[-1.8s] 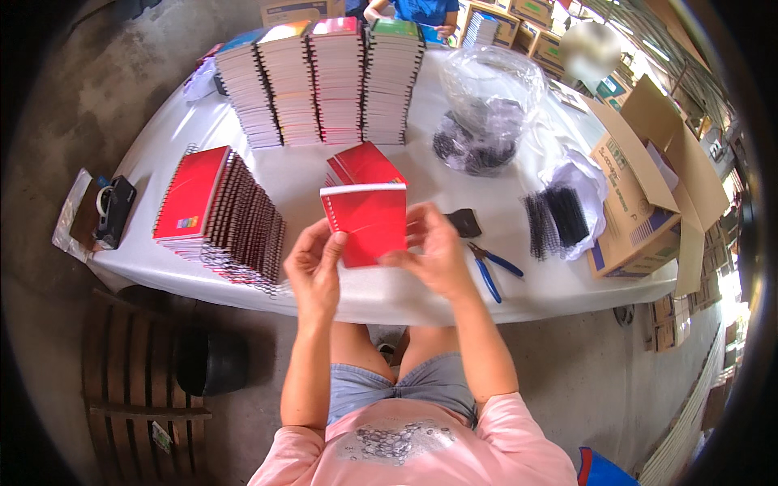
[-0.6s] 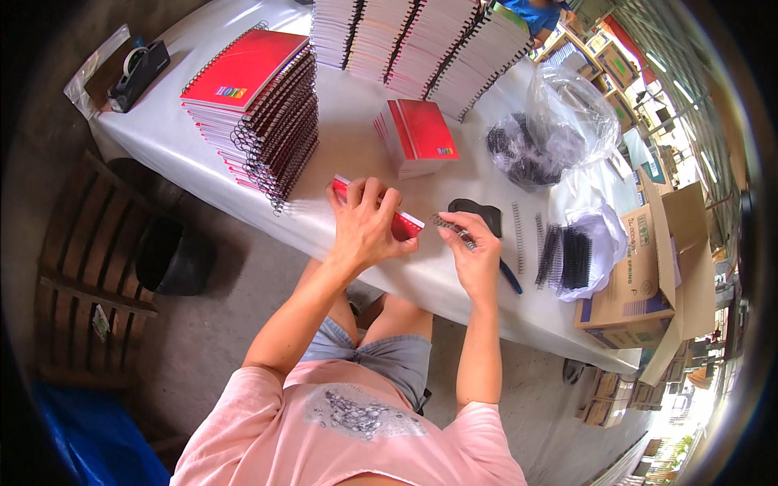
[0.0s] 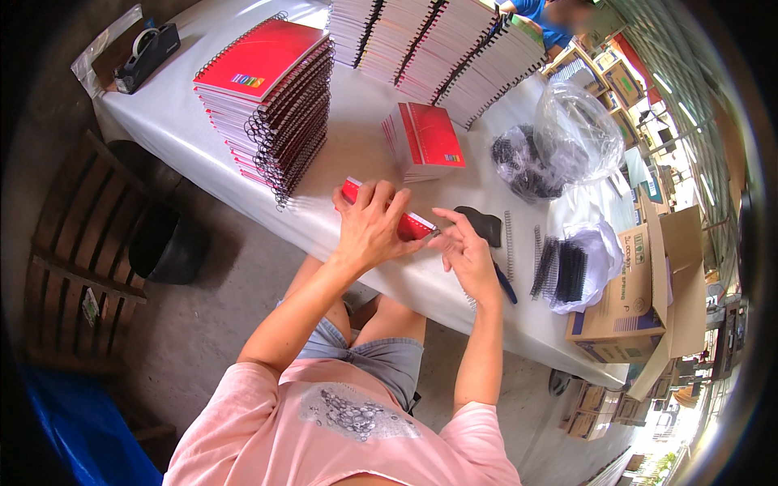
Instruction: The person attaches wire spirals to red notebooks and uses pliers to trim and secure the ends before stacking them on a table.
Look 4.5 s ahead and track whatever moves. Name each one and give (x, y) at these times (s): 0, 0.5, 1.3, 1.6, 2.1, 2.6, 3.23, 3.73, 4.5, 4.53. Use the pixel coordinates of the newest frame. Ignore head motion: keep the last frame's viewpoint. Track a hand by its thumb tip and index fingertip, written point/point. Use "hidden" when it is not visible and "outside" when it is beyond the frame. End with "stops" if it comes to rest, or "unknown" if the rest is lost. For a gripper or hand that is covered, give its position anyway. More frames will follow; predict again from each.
red notebook: (389, 211) (390, 221) (393, 228) (391, 227) (390, 226) (410, 226) (415, 230) (405, 233) (416, 229) (418, 225)
black wire spiral: (452, 259) (453, 266) (449, 269) (463, 281) (437, 258) (448, 249) (436, 237) (414, 233) (428, 219) (425, 212)
flat black rubber pad: (480, 225) (480, 225) (456, 248) (454, 255) (458, 222) (438, 215) (439, 199) (403, 194) (452, 209) (452, 209)
blue-handled pliers: (504, 282) (504, 282) (504, 282) (504, 282) (504, 282) (504, 282) (504, 282) (504, 282) (502, 267) (509, 264)
left hand: (419, 242)/(407, 192) (424, 251)/(400, 215) (422, 255)/(394, 221) (419, 253)/(392, 222) (412, 250)/(392, 214) (417, 242)/(397, 203) (419, 245)/(386, 182) (410, 248)/(380, 182) (396, 205)/(394, 194) (398, 206)/(396, 193)
right hand: (436, 238)/(432, 229) (458, 239)/(452, 223) (439, 241)/(435, 230) (439, 238)/(435, 224) (439, 228)/(434, 212) (438, 226)/(436, 214) (432, 212)/(426, 199) (411, 208)/(408, 197) (489, 277)/(501, 260) (490, 274)/(502, 256)

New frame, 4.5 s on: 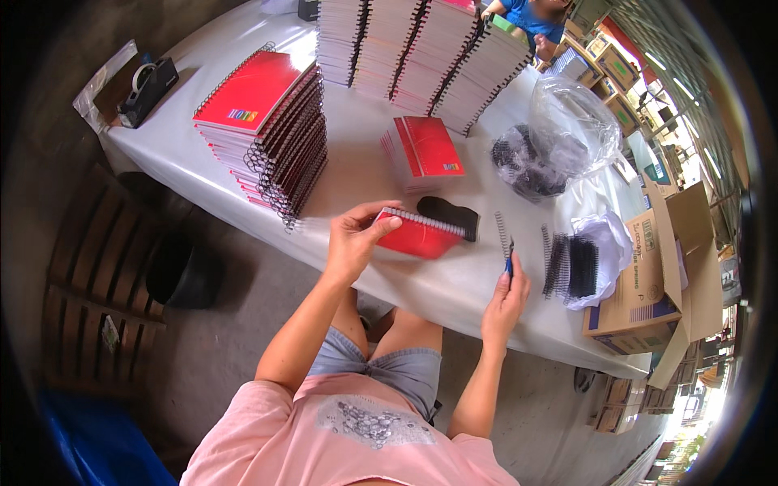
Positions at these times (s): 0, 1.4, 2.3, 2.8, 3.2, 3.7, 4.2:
red notebook: (418, 234) (404, 212) (384, 35) (267, 89) (254, 91) (244, 90) (244, 90)
black wire spiral: (424, 221) (415, 188) (370, 31) (302, 106) (284, 98) (275, 99) (275, 99)
blue-handled pliers: (509, 264) (445, 273) hidden hidden (458, 260) stops
left hand: (395, 218)/(392, 206) (361, 198)/(343, 172) (183, 137)/(172, 112) (218, 136)/(198, 106) (222, 121)/(201, 91) (149, 150)/(134, 131) (384, 196)/(366, 153)
right hand: (495, 275)/(505, 256) (441, 282)/(442, 257) outside (274, 35)/(260, 9) (316, 27)/(302, 37) (438, 129)/(457, 121) (443, 157)/(452, 152)

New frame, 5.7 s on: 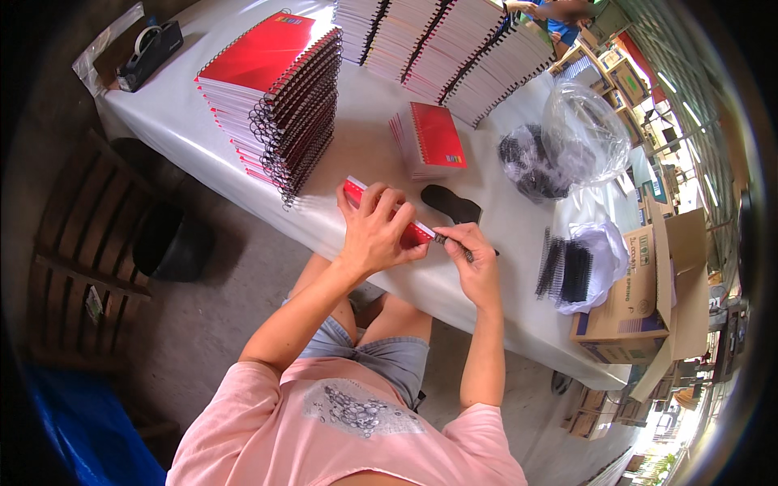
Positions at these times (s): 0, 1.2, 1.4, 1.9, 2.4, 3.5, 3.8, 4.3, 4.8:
red notebook: (391, 219) (396, 225) (397, 227) (411, 229) (415, 232) (316, 245) (311, 242) (377, 222) (404, 227)
black wire spiral: (453, 245) (450, 263) (452, 265) (451, 278) (441, 279) (439, 239) (432, 236) (417, 231) (403, 221)
flat black rubber pad: (451, 204) (490, 203) (473, 219) (434, 206) (468, 250) (426, 204) (418, 199) (417, 199) (390, 185)
left hand: (421, 241)/(407, 215) (423, 252)/(397, 223) (425, 254)/(398, 223) (425, 251)/(402, 218) (416, 253)/(393, 224) (419, 239)/(388, 186) (416, 238)/(379, 174) (409, 239)/(373, 165) (406, 238)/(369, 172)
right hand: (445, 243)/(439, 229) (469, 218)/(475, 190) (462, 223)/(462, 201) (440, 223)/(423, 204) (439, 251)/(433, 232) (430, 217)/(424, 203) (418, 211)/(409, 198) (412, 199)/(402, 186) (399, 199)/(392, 185)

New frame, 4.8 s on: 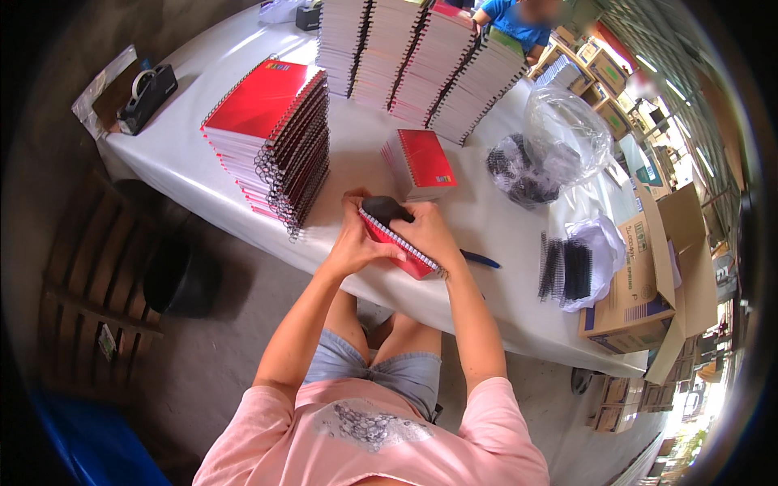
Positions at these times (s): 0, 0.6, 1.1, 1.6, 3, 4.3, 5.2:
red notebook: (399, 247) (399, 244) (411, 231) (413, 229) (432, 232) (260, 94) (260, 94)
red notebook: (427, 158) (427, 158) (427, 158) (427, 158) (427, 158) (432, 159) (426, 210)
black wire spiral: (402, 242) (407, 233) (418, 224) (421, 224) (435, 195) (295, 102) (295, 102)
flat black rubber pad: (387, 210) (492, 236) stops
blue-handled pliers: (477, 260) (477, 260) (477, 275) (433, 273) (512, 296) stops
left hand: (407, 258)/(366, 199) (380, 226)/(373, 206) (398, 237)/(392, 225) (401, 240)/(391, 228) (357, 238)/(358, 204) (163, 177)/(142, 162) (392, 206)/(403, 187)
right hand: (396, 221)/(389, 210) (471, 270)/(489, 245) (472, 284)/(485, 253) (423, 292)/(432, 256) (471, 231)/(498, 195) (433, 156)/(449, 152) (473, 223)/(492, 204)

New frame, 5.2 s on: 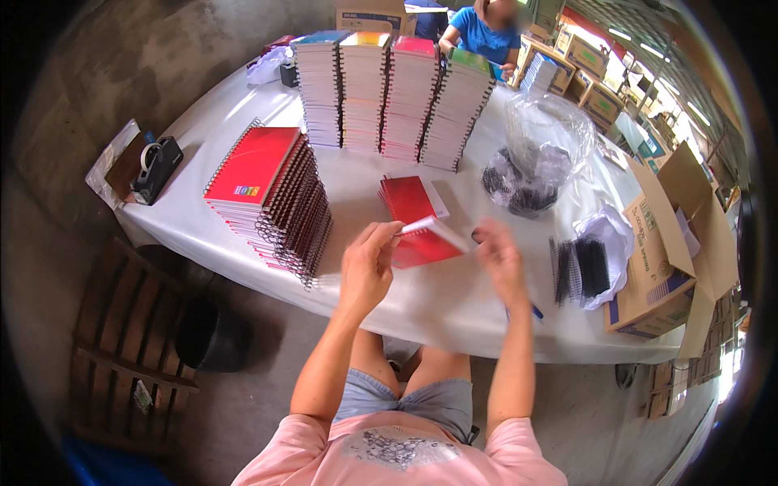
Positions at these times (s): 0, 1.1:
red notebook: (425, 242) (406, 275)
left hand: (392, 244)/(399, 224) (440, 286)/(413, 265)
right hand: (475, 245)/(492, 222) (544, 244)/(536, 232)

